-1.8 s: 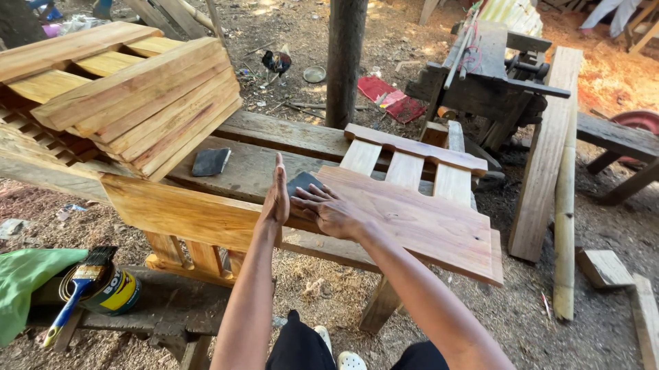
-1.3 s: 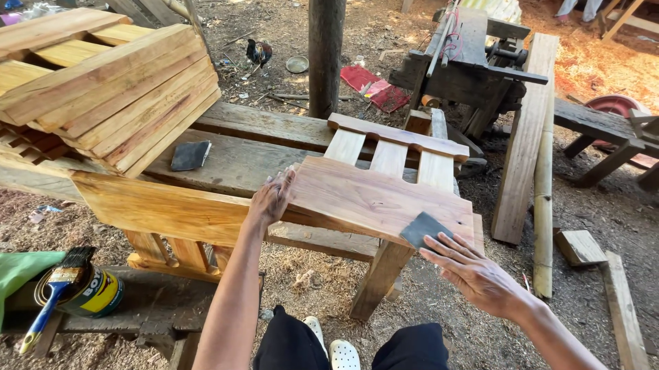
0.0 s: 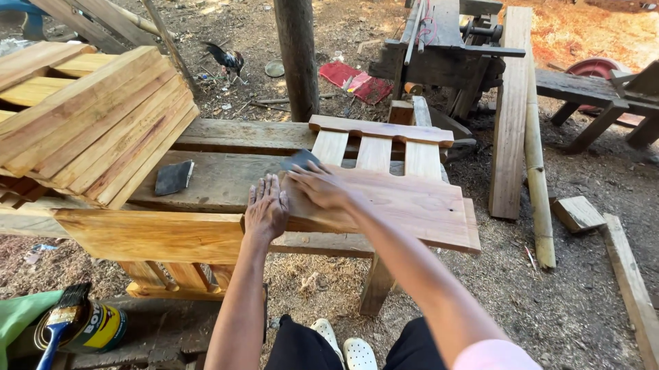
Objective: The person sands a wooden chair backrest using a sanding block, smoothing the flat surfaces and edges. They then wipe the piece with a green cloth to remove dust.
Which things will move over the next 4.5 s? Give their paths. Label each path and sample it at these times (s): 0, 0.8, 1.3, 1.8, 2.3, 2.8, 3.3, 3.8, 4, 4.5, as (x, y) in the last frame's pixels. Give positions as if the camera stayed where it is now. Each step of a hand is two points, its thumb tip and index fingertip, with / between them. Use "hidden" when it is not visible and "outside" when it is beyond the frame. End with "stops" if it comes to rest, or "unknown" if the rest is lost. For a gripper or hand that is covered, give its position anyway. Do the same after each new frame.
dark gray sandpaper piece: (302, 163) (331, 165) (395, 173) (363, 166) (452, 177) (313, 157) (355, 167) (356, 164) (360, 166) (302, 158)
right hand: (300, 186)/(292, 174) (329, 189)/(317, 176) (386, 191)/(382, 181) (357, 178)/(352, 167) (433, 188)/(432, 175) (314, 172)/(307, 165) (349, 191)/(344, 167) (346, 176)/(345, 162) (352, 177)/(350, 165) (287, 174)/(292, 164)

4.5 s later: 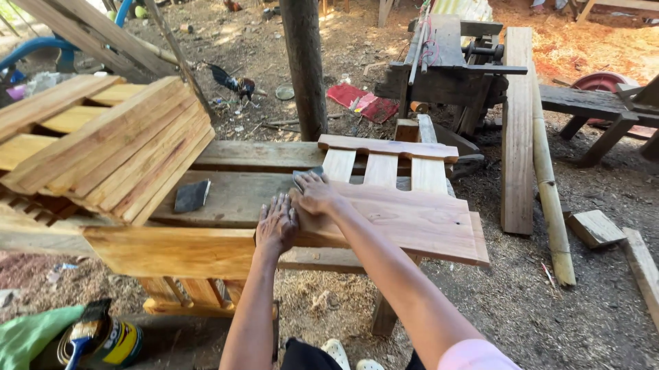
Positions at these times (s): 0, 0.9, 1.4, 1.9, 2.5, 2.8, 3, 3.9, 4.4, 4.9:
dark gray sandpaper piece: (310, 178) (348, 196) (367, 190) (412, 184) (417, 201) (458, 211) (453, 196) (473, 203) (465, 224) (329, 221)
right hand: (296, 194)/(300, 184) (336, 217)/(335, 195) (352, 203)/(357, 186) (395, 194)/(398, 182) (401, 213)/(404, 195) (437, 224)/(443, 202) (432, 204)/(440, 190) (453, 208)/(459, 195) (446, 240)/(453, 218) (321, 252)/(322, 218)

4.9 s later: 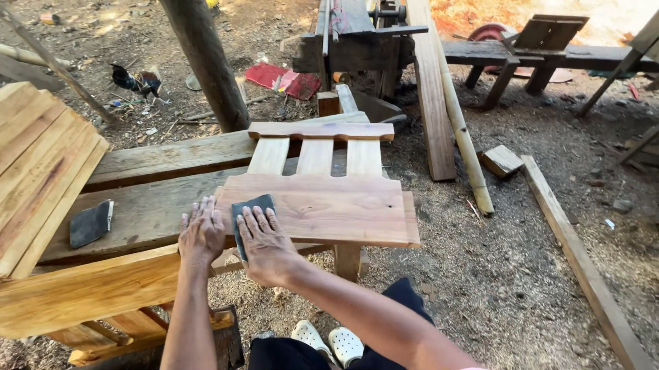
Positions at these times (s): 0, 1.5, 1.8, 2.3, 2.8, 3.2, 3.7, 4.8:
dark gray sandpaper piece: (253, 216) (342, 215) (334, 215) (301, 238) (287, 249) (301, 242) (308, 233) (189, 161)
unvarnished slatted wooden chair backrest: (315, 186) (320, 181) (316, 179) (321, 193) (320, 190) (308, 187) (306, 180) (344, 177)
left hand: (214, 210)/(207, 197) (371, 215)/(309, 207) (378, 216)/(310, 211) (351, 248)/(286, 233) (322, 256)/(282, 245) (324, 265)/(298, 239) (324, 269)/(298, 232) (206, 169)/(187, 156)
right hand: (251, 250)/(244, 214) (400, 256)/(378, 205) (386, 232)/(372, 208) (369, 274)/(356, 252) (355, 261)/(343, 245) (335, 244)/(326, 229) (332, 237)/(326, 216) (388, 244)/(393, 224)

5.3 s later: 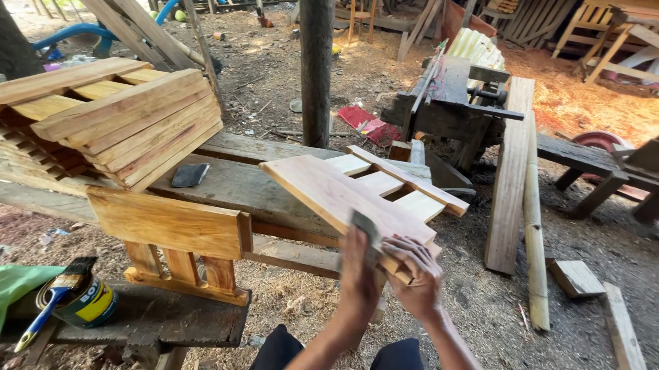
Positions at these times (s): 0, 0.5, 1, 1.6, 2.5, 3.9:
dark gray sandpaper piece: (364, 231) (280, 166) (282, 199) (298, 218) (343, 223) (347, 206)
unvarnished slatted wooden chair backrest: (364, 195) (357, 203) (350, 195) (347, 198) (355, 185) (359, 186)
left hand: (367, 255)/(362, 230) (278, 183)/(273, 171) (282, 212)/(277, 192) (297, 241)/(295, 218) (342, 235)/(352, 209) (360, 206)/(364, 197)
right hand: (379, 263)/(386, 250) (350, 276)/(346, 265) (405, 205)/(399, 198) (415, 236)/(428, 228) (402, 213)/(412, 200) (401, 213)/(411, 200)

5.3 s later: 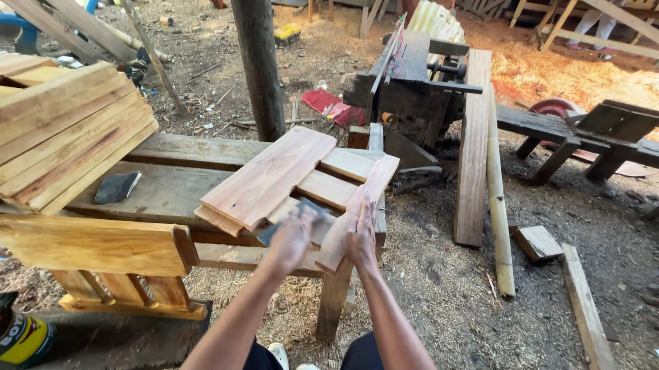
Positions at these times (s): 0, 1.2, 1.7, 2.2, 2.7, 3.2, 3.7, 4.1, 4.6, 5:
dark gray sandpaper piece: (295, 222) (319, 174) (318, 179) (316, 185) (326, 202) (347, 172) (353, 168) (354, 169) (344, 173) (351, 166)
left hand: (308, 215)/(308, 216) (332, 179)/(329, 166) (330, 184)/(329, 169) (333, 184)/(333, 187) (332, 197)/(329, 187) (354, 176)/(357, 163) (361, 161)/(358, 160) (362, 169)/(362, 159) (356, 173)/(353, 161) (363, 168)/(361, 163)
right hand: (357, 214)/(370, 194) (356, 218)/(363, 194) (354, 216)/(368, 195) (350, 216)/(372, 192) (350, 218)/(372, 197) (358, 222)/(372, 192) (355, 220)/(369, 193) (354, 220)/(370, 195) (355, 222)/(373, 197) (354, 229)/(356, 222)

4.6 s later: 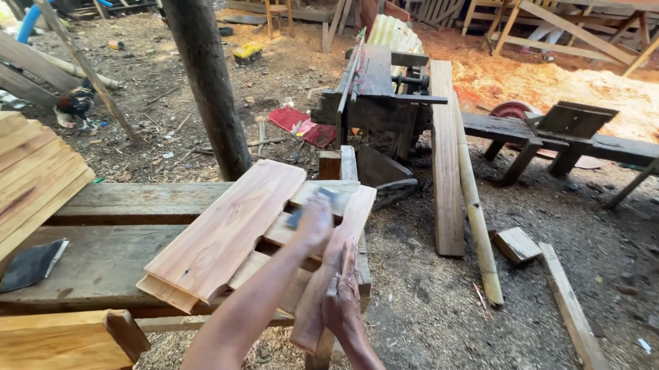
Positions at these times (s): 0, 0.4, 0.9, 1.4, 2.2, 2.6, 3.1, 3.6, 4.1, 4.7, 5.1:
dark gray sandpaper piece: (313, 207) (320, 197) (327, 191) (301, 198) (321, 268) (353, 194) (320, 288) (347, 214) (332, 257) (335, 239) (322, 264)
left hand: (326, 206)/(322, 192) (333, 199)/(330, 192) (326, 181)/(329, 184) (317, 204)/(323, 182) (332, 281)/(344, 258) (369, 198)/(370, 189) (324, 302)/(344, 280) (352, 221)/(363, 210) (341, 269)/(355, 253) (343, 246)/(355, 231) (326, 289)/(348, 257)
right hand: (333, 273)/(350, 239) (332, 278)/(333, 266) (333, 273)/(349, 234) (332, 270)/(350, 236) (352, 333)/(341, 320) (332, 317)/(301, 317) (330, 315)/(291, 322) (335, 316)/(290, 335) (337, 316)/(292, 333) (332, 319)/(288, 330) (325, 320)/(288, 326)

